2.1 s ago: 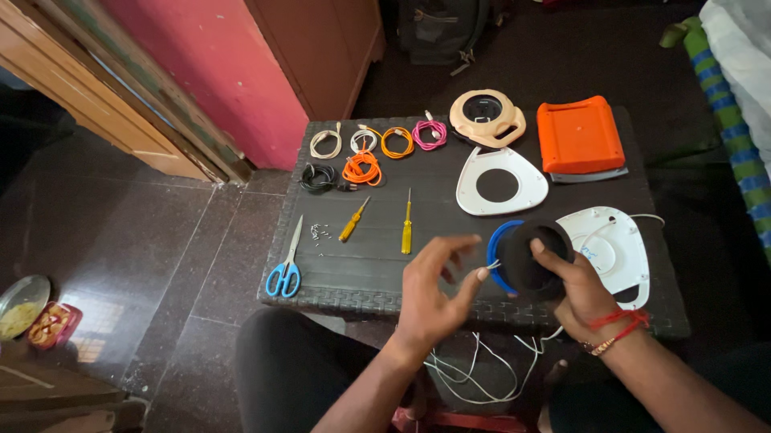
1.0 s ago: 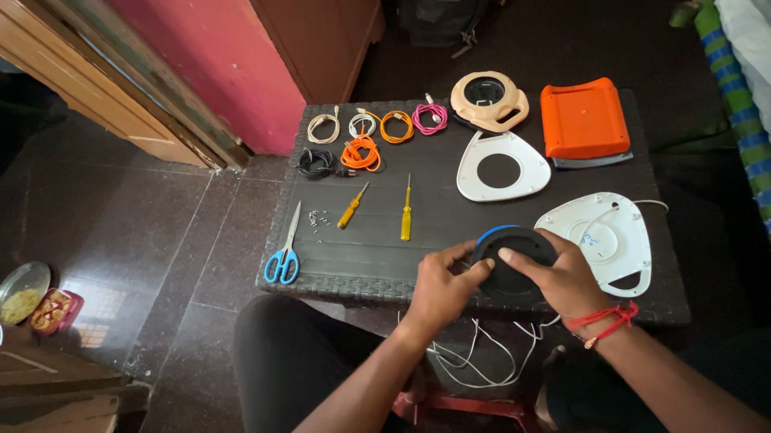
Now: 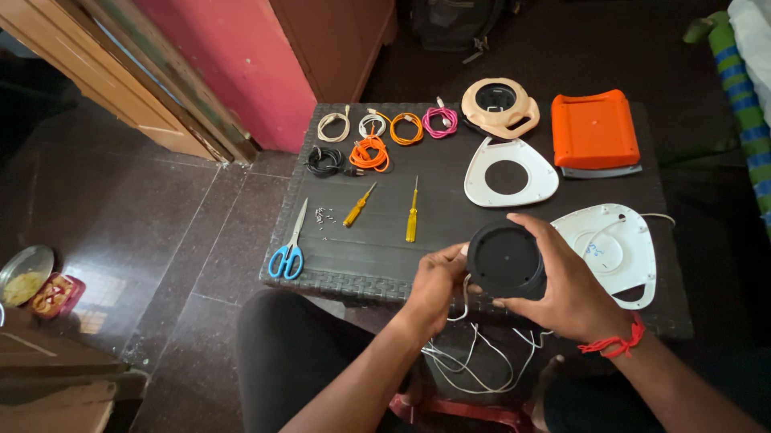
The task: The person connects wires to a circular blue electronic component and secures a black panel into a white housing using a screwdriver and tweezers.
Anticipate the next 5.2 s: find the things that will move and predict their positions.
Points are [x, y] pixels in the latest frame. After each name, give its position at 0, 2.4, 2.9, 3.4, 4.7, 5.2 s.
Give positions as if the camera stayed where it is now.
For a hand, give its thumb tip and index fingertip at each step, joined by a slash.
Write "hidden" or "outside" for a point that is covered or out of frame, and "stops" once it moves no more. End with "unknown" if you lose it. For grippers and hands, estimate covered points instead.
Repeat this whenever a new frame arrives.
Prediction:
round black and blue electronic component: [506, 260] [511, 282] [517, 281] [522, 270] [475, 246] [444, 231]
right hand: [499, 306]/[514, 215] [517, 274]/[524, 270] [523, 273]/[525, 274] [534, 262]/[530, 255] [564, 296]/[584, 274] [537, 273]/[553, 242]

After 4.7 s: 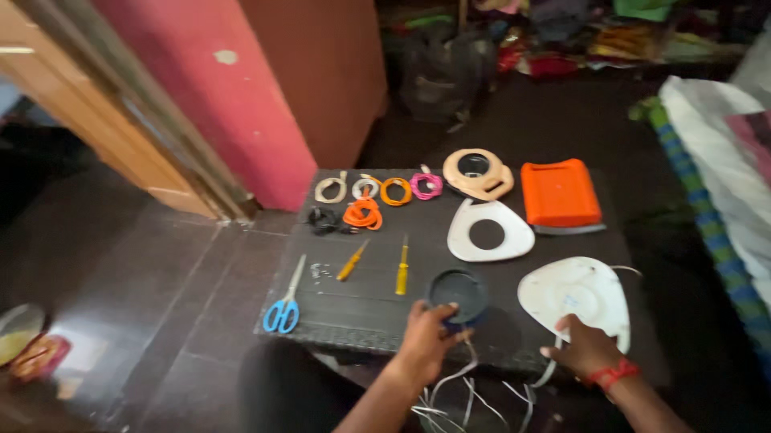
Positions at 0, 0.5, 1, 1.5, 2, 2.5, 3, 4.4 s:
round black and blue electronic component: [457, 297] [429, 283] [349, 313] [308, 327] [308, 327] [307, 305] [312, 309] [488, 327]
left hand: [451, 307]/[442, 304] [420, 302]/[418, 291] [338, 319]/[335, 323] [294, 340]/[297, 343] [297, 338]/[302, 333] [306, 318]/[307, 309] [312, 320]/[303, 313] [462, 319]/[471, 312]
right hand: [544, 350]/[562, 328] [517, 326]/[530, 296] [395, 334]/[388, 318] [339, 306]/[330, 286] [340, 286]/[337, 277] [331, 287]/[330, 273] [330, 275]/[334, 271] [566, 291]/[563, 290]

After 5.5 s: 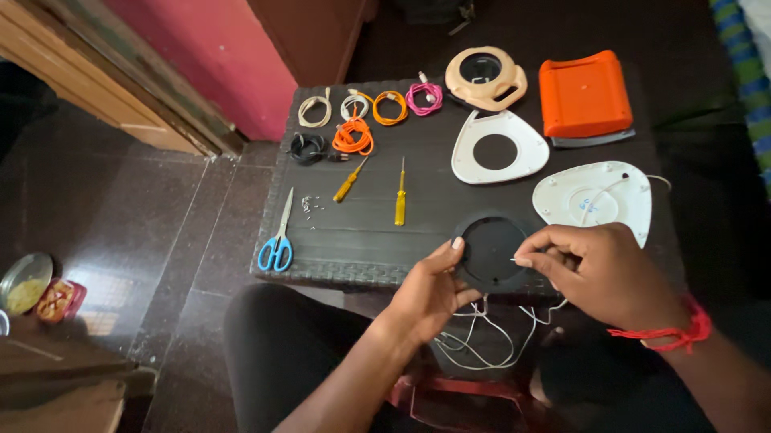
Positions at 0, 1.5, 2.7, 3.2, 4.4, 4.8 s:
round black and blue electronic component: [494, 251] [473, 248] [393, 227] [453, 239] [464, 252] [457, 244]
long yellow screwdriver: [400, 195] [400, 195] [425, 198] [573, 223] [474, 269] [471, 259]
small metal screw: [512, 260] [480, 262] hidden hidden hidden hidden
left hand: [458, 240]/[483, 239] [447, 243]/[456, 244] [379, 227]/[390, 224] [444, 239]/[445, 225] [456, 237]/[457, 237] [447, 230]/[448, 232]
right hand: [518, 261]/[522, 257] [480, 264]/[483, 258] [433, 219]/[443, 216] [569, 209]/[567, 203] [502, 276]/[474, 254] [493, 257]/[464, 235]

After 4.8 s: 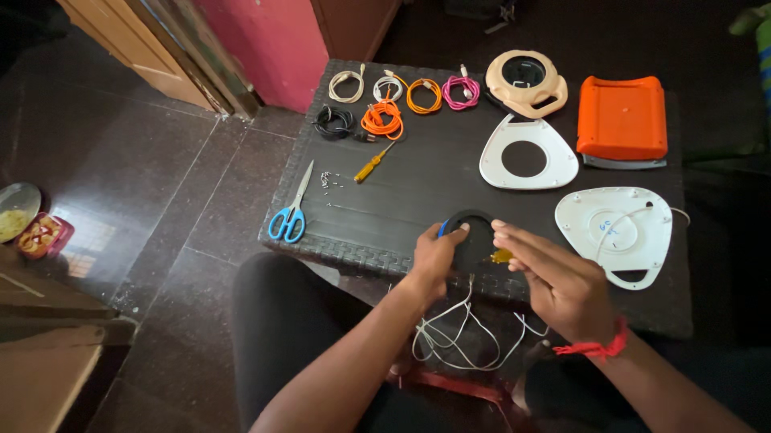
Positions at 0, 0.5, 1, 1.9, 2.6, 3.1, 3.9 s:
long yellow screwdriver: [499, 256] [496, 248] [494, 242] [504, 244] [507, 238] [508, 234] [505, 232]
left hand: [466, 225]/[464, 228] [464, 237]/[456, 217] [489, 274]/[462, 206] [478, 264]/[466, 210] [486, 264]/[466, 210] [495, 264]/[463, 207] [493, 263]/[464, 206]
right hand: [521, 258]/[499, 232] [483, 269]/[466, 248] [507, 245]/[481, 218] [509, 241]/[487, 214] [483, 250]/[476, 217] [484, 240]/[499, 227] [481, 239]/[495, 225]

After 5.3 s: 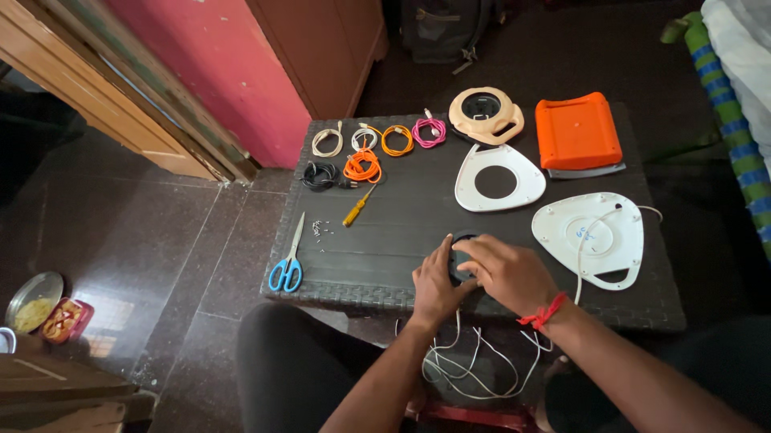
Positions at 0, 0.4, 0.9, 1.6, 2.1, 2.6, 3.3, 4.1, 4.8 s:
right hand: [463, 268]/[458, 238] [472, 257]/[451, 236] [456, 257]/[470, 242] [464, 259]/[469, 234] [478, 257]/[458, 231] [459, 254]/[479, 244] [484, 260]/[456, 223] [463, 254]/[482, 247] [473, 254]/[457, 232]

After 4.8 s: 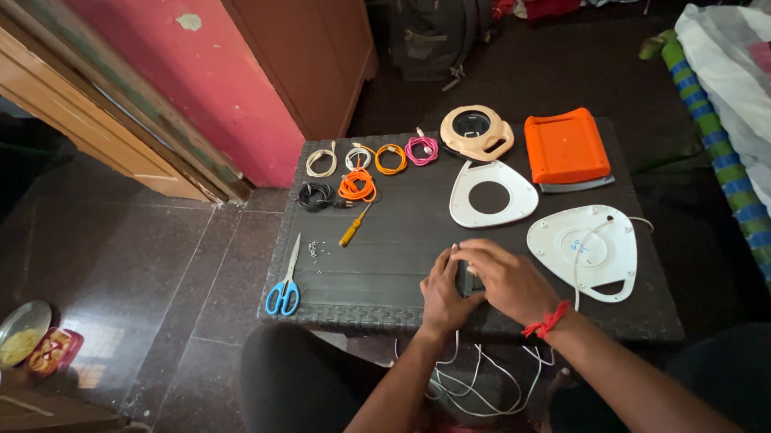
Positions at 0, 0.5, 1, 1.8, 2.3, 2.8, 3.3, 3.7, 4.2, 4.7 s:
round black and blue electronic component: [472, 274] [474, 274] [476, 276] [473, 276] [465, 275] [456, 282] stops
long yellow screwdriver: hidden hidden [476, 266] [481, 267] [518, 234] [465, 245] [455, 255] [382, 267] [318, 243] [317, 250]
left hand: [484, 296]/[455, 248] [485, 297]/[453, 246] [487, 301]/[452, 247] [486, 301]/[449, 248] [479, 297]/[432, 246] [434, 286]/[395, 262] [349, 331]/[345, 315] [345, 300]/[335, 295] [335, 288]/[326, 280] [333, 287]/[328, 281]
right hand: [472, 271]/[455, 249] [465, 281]/[454, 267] [468, 274]/[471, 262] [461, 275]/[485, 263] [534, 224]/[544, 228] [488, 267]/[480, 254] [459, 292]/[456, 295] [379, 299]/[377, 290] [322, 260]/[328, 248] [319, 265]/[329, 258]

